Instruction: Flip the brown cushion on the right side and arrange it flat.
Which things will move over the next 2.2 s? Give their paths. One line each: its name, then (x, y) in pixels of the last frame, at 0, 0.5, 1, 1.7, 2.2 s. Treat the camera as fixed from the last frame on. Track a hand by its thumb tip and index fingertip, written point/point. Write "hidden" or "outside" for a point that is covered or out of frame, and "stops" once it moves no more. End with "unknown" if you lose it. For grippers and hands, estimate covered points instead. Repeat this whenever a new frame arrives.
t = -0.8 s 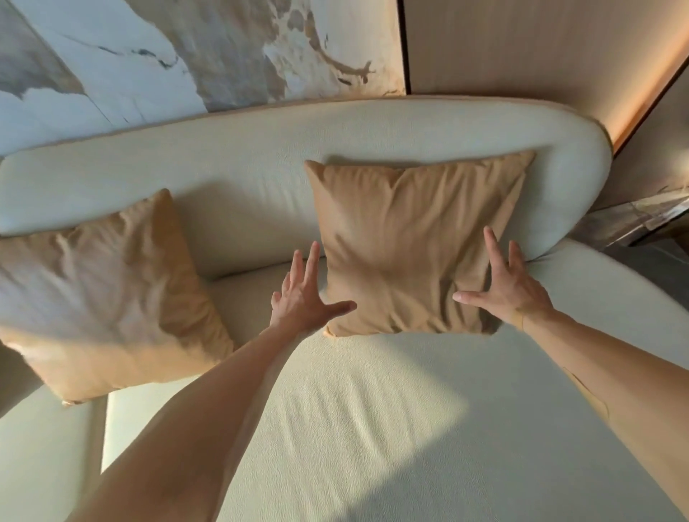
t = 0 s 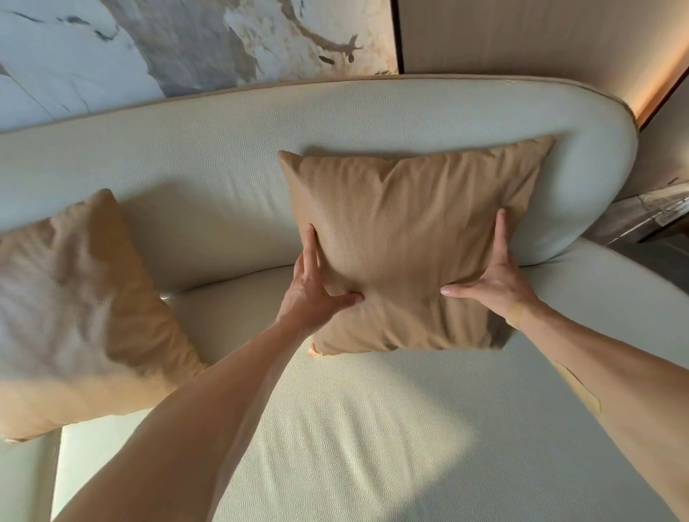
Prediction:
brown square cushion: (409, 251) (372, 245) (333, 253) (373, 250) (375, 251)
left hand: (364, 301)/(307, 223) (328, 300)/(262, 218) (294, 310)/(225, 233) (330, 306)/(267, 227) (329, 305)/(268, 230)
right hand: (441, 295)/(500, 213) (404, 289)/(456, 202) (373, 291)/(417, 202) (409, 289)/(458, 206) (408, 291)/(458, 211)

